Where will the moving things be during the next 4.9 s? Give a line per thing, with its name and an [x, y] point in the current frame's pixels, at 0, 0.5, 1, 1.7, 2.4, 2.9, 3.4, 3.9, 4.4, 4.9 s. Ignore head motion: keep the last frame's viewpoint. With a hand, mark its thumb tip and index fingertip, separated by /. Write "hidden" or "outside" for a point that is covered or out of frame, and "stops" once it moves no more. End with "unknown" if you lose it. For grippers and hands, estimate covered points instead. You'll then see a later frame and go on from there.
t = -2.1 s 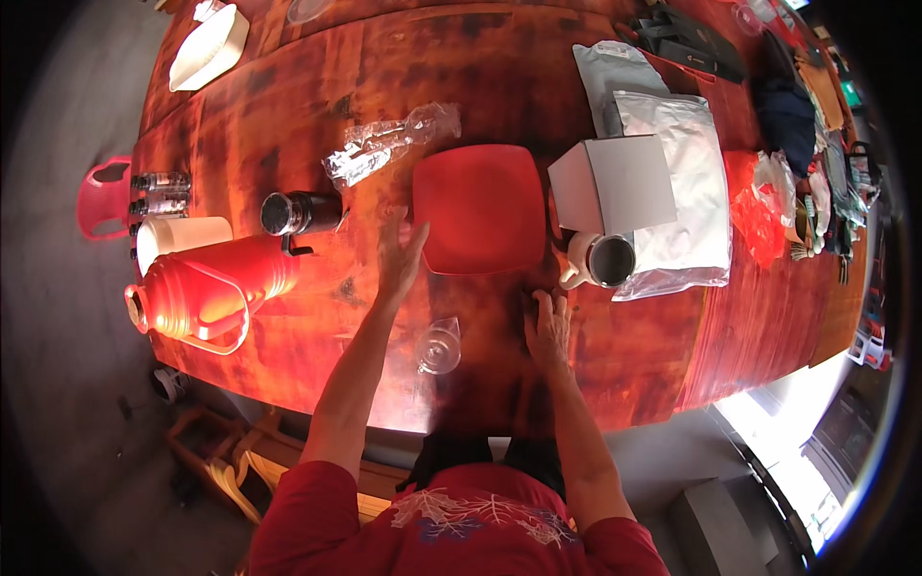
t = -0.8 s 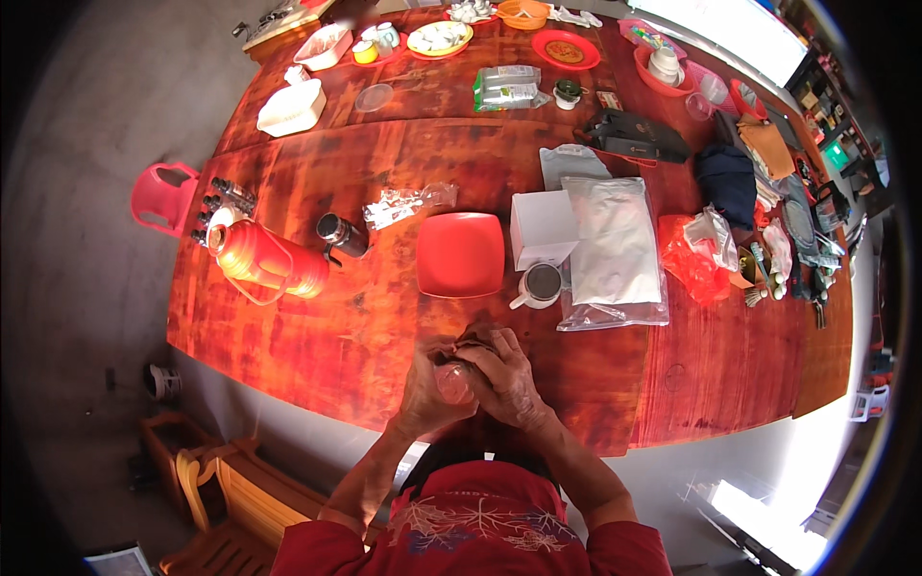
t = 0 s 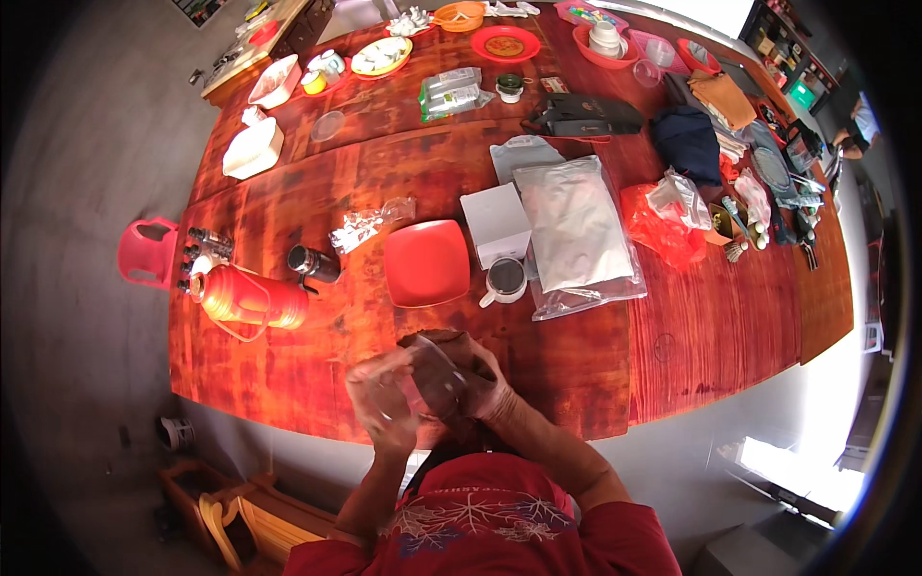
clear measuring cup: [421, 380] [380, 355] [414, 284] [437, 241] stops
brown cloth: [444, 367] [420, 346] [459, 379] [504, 390] [513, 401] [533, 417] [563, 395] [516, 353] [515, 419] [530, 397]
white lidded mug: [504, 281] [504, 281] [504, 281] [504, 281] [504, 281] [506, 281] [502, 322] [499, 386] [504, 460] [536, 440]
left hand: [411, 396]/[384, 365] [400, 359]/[378, 352] [433, 277]/[408, 271] [457, 231]/[422, 239] [449, 261]/[438, 258] [505, 304]/[501, 309] [494, 332]/[498, 343] [491, 411]/[483, 410] [523, 470]/[509, 450] [520, 472]/[513, 451]
right hand: [440, 371]/[422, 353] [414, 364]/[412, 342] [457, 390]/[460, 370] [498, 390]/[504, 379] [509, 399]/[515, 389] [527, 416]/[534, 404] [559, 392]/[562, 386] [522, 357]/[510, 348] [501, 468]/[496, 459] [526, 397]/[507, 391]

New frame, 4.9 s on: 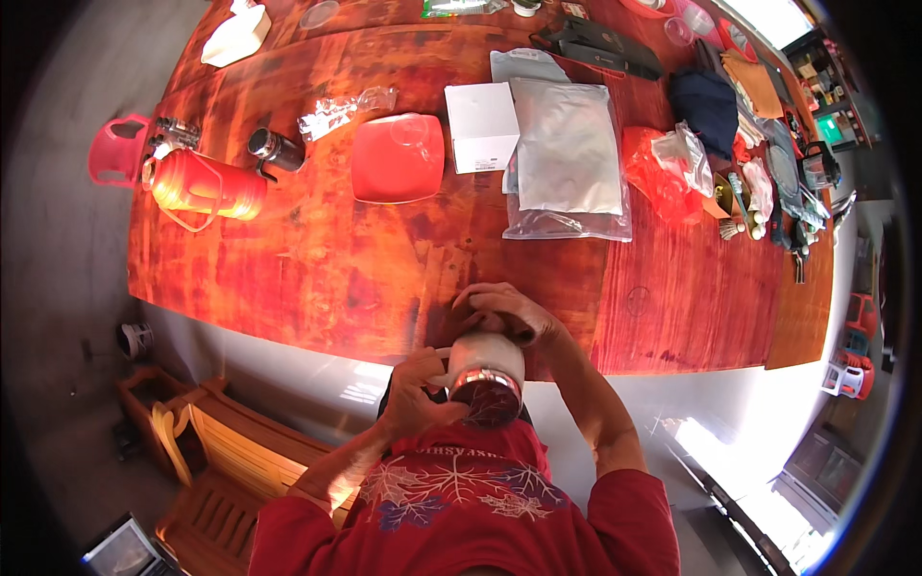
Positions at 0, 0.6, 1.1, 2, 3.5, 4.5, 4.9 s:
brown cloth: [486, 320] [478, 293] [458, 308] [425, 316] [399, 277] [320, 303] [376, 363]
white lidded mug: [486, 374] [439, 296] [393, 201] [400, 167] stops
black travel mug with handle: [277, 150] [277, 150] [277, 150] [277, 150] [290, 187] [322, 306] [388, 438]
left hand: [464, 407]/[458, 380] [426, 315]/[423, 330] [392, 219]/[384, 231] [399, 179]/[390, 200] [285, 204]/[292, 215] [363, 377]/[347, 351] [374, 442]/[359, 440]
right hand: [480, 320]/[460, 309] [450, 306]/[477, 266] [446, 313]/[443, 300] [440, 298]/[427, 290] [398, 266]/[401, 250] [328, 382]/[307, 365] [347, 356]/[342, 350]

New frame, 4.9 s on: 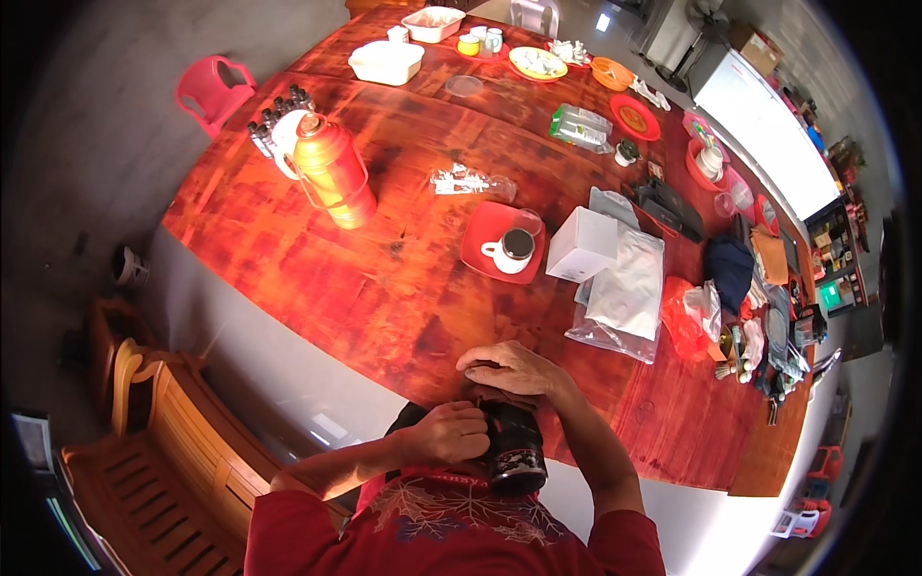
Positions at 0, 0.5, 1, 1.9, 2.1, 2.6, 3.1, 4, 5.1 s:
brown cloth: [497, 386] [487, 374] [482, 309] [495, 366] [487, 366] [511, 325] [534, 328] [497, 303] [468, 367]
black travel mug with handle: [510, 444] [457, 358] [439, 290] [496, 391] [494, 395] [487, 332] [489, 300] [442, 305] [441, 274]
left hand: [478, 451]/[470, 445] [477, 386]/[456, 363] [427, 308]/[419, 316] [467, 394]/[471, 363] [465, 390]/[463, 363] [461, 330]/[460, 296] [510, 359]/[472, 279] [458, 373]/[457, 290] [411, 290]/[448, 236]
right hand: [474, 373]/[463, 369] [508, 370]/[503, 336] [513, 291]/[507, 276] [488, 347]/[458, 321] [487, 350]/[458, 320] [519, 339]/[487, 298] [498, 376]/[521, 291] [502, 273]/[503, 239] [482, 340]/[475, 314]

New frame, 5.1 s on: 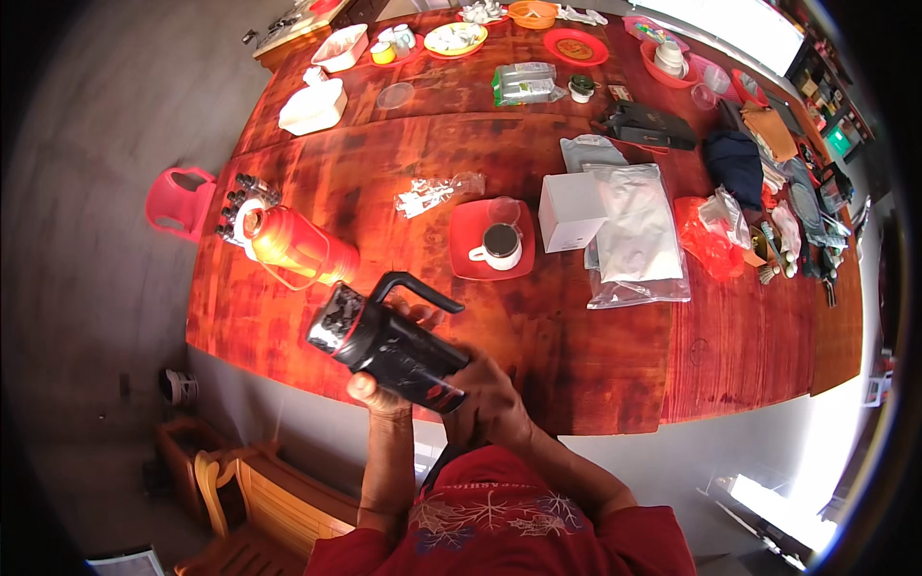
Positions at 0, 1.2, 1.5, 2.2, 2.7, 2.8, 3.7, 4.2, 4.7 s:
brown cloth: [465, 413] [464, 389] [481, 381] [462, 375] [447, 347] [459, 345] [481, 384] [481, 389] [471, 374]
black travel mug with handle: [392, 348] [402, 350] [420, 348] [402, 384] [401, 347] [408, 327] [466, 212] stops
left hand: [367, 379]/[392, 300] [386, 361]/[390, 324] [427, 362]/[400, 323] [354, 361]/[374, 332] [370, 348]/[374, 346] [377, 322]/[382, 327] [457, 233]/[465, 245] [449, 252]/[440, 253] [404, 283]/[401, 286]
right hand: [470, 384]/[457, 357] [457, 376]/[453, 338] [475, 375]/[476, 329] [466, 374]/[431, 357] [449, 329]/[428, 331] [464, 324]/[448, 324] [494, 369]/[485, 365] [492, 374]/[483, 371] [475, 368]/[481, 353]

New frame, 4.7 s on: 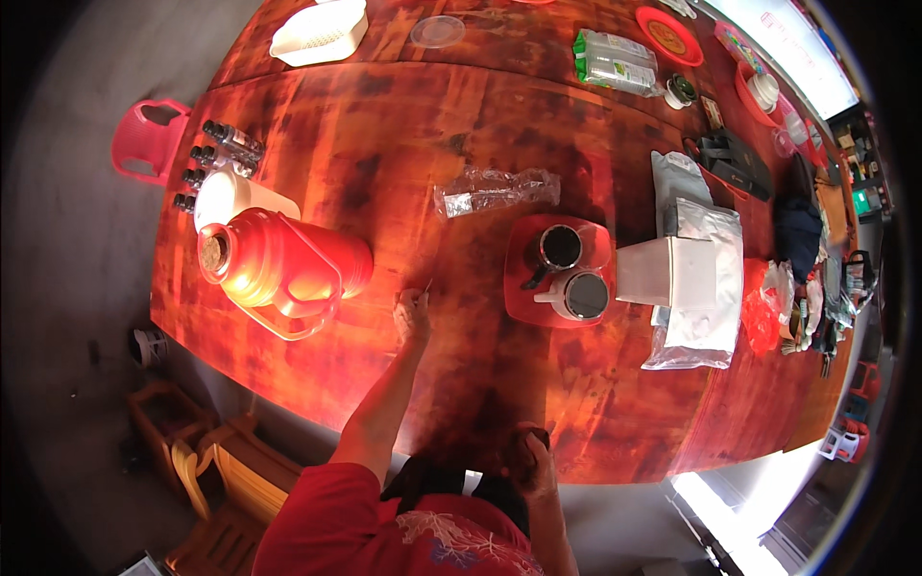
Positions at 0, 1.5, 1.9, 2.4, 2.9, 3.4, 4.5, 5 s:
brown cloth: [521, 452] [612, 466] [551, 541] [530, 566] [480, 566] [593, 556] [736, 518] [724, 499]
small thin metal tool: [426, 289] [518, 568] outside outside outside outside [760, 534] hidden
left hand: [428, 296]/[424, 298] [501, 501]/[515, 499] [534, 519]/[538, 508] [469, 547]/[468, 543] [471, 553]/[473, 550] [605, 540]/[611, 538] [736, 503]/[737, 498] [717, 496]/[715, 492]
right hand: [528, 447]/[535, 427] [624, 455]/[624, 439] [558, 527]/[568, 507] [531, 552]/[543, 546] [490, 552]/[497, 543] [626, 543]/[628, 527] [738, 515]/[751, 502] [737, 491]/[740, 484]

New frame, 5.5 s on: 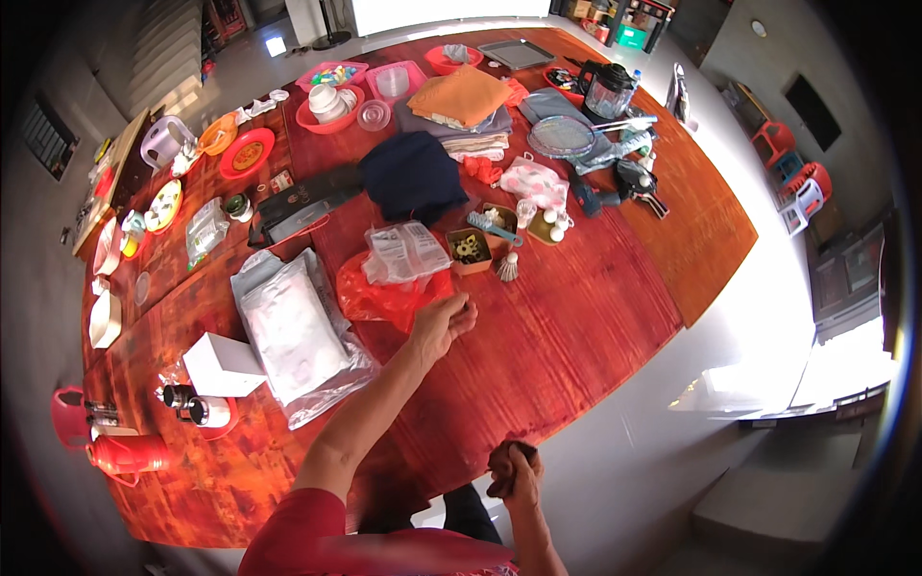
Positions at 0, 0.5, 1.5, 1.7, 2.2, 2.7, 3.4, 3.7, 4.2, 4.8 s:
brown cloth: [509, 468] [536, 442] [312, 495] [320, 504] [309, 503] [269, 499] [266, 514] [275, 512] [206, 513] [200, 514]
clear plastic wrapper: [166, 383] [166, 383] [166, 383] [170, 377] [172, 419] [192, 494] [192, 541] [193, 543] [113, 499] [113, 499]
left hand: [460, 297]/[466, 300] [450, 278]/[454, 281] [191, 416]/[184, 407] [188, 396]/[180, 376] [198, 418]/[195, 414] [237, 495]/[238, 500] [241, 519]/[248, 516] [236, 527]/[245, 525] [172, 503]/[168, 508] [131, 460]/[135, 458]
right hand: [516, 448]/[512, 446] [543, 426]/[544, 422] [305, 491]/[309, 485] [312, 499]/[317, 493] [302, 498]/[306, 491] [264, 493]/[264, 489] [260, 514]/[257, 507] [269, 511]/[265, 505] [203, 510]/[202, 505] [197, 511]/[195, 506]

